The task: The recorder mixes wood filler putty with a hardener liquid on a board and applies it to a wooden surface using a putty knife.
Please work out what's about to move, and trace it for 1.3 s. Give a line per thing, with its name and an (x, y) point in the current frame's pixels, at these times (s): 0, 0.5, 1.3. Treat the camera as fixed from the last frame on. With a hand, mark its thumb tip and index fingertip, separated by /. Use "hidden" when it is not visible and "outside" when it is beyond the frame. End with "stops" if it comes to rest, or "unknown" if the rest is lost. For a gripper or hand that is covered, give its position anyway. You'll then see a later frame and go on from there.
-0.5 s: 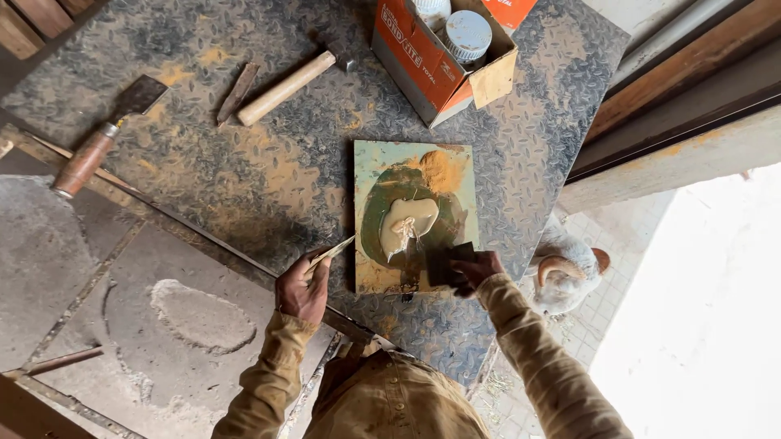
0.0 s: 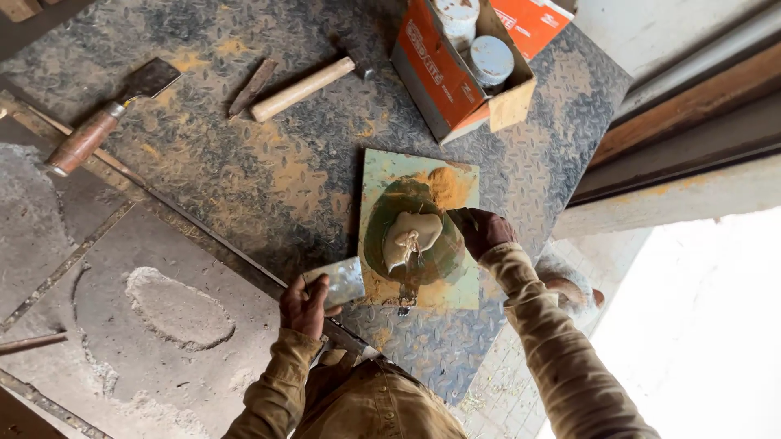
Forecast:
silver metal scraper blade: (336, 283) (357, 294) (359, 295)
dark flat putty scraper: (460, 221) (444, 211) (395, 224)
left hand: (323, 278)/(325, 275) (345, 288)/(348, 287) (348, 291)/(349, 292)
right hand: (458, 218)/(460, 214) (443, 207)/(442, 212) (412, 227)/(386, 226)

